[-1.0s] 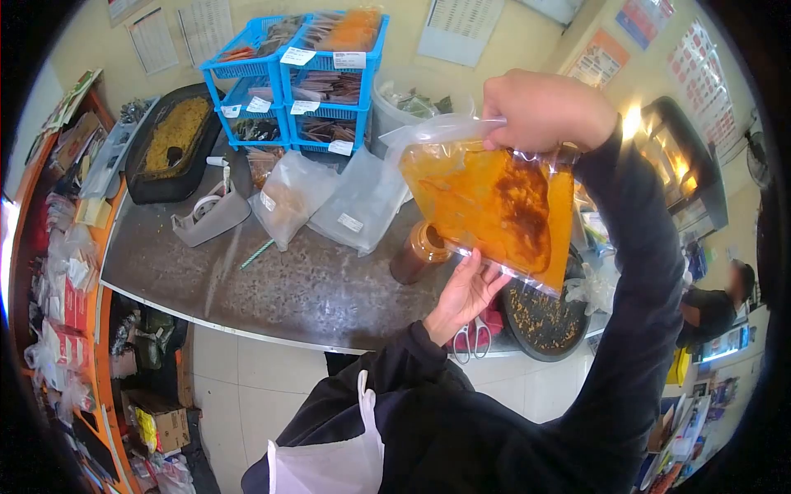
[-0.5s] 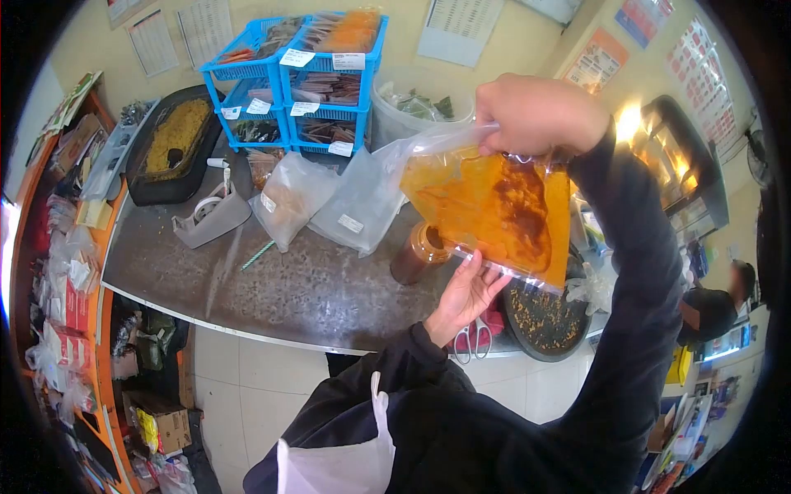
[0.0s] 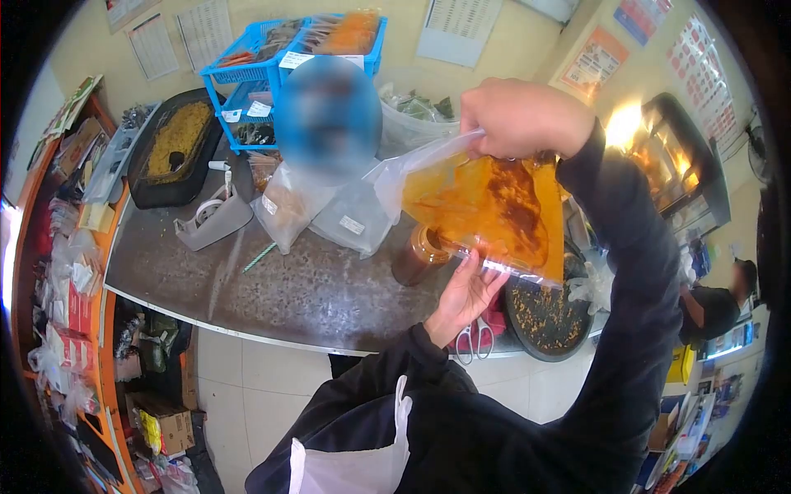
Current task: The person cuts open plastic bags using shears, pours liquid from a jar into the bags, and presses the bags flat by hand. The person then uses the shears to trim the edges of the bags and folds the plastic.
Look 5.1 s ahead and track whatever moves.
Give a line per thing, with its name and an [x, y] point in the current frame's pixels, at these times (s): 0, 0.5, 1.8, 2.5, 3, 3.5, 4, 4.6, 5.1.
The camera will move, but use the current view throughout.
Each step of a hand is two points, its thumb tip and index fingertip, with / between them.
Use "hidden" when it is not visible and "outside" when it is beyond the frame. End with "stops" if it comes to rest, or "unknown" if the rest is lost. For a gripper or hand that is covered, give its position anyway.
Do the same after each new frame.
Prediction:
orange sauce-stained plastic bag: [484, 210] [512, 228] [349, 206] [338, 148] [304, 208] [293, 221] hidden hidden hidden
translucent white plastic bag with label and contents: [292, 201] [292, 201] [292, 201] [294, 203] [281, 224] [290, 244] [295, 206] [224, 366] [188, 389]
thin green stick: [260, 257] [260, 257] [260, 257] [260, 257] [260, 257] [260, 257] [260, 257] [306, 302] [281, 240]
left hand: [469, 252]/[485, 241] [478, 271]/[489, 263] [325, 242]/[336, 242] [278, 189]/[288, 182] [290, 227]/[289, 182] [278, 235]/[279, 199] [313, 267]/[311, 226] [236, 381]/[205, 363] [203, 400]/[176, 392]
right hand: [478, 149]/[480, 136] [552, 184]/[554, 181] [345, 231]/[371, 215] [349, 148]/[351, 143] [315, 219]/[316, 211] [311, 249]/[292, 224] [302, 215]/[304, 202] [309, 297]/[298, 294] [352, 198]/[385, 188]

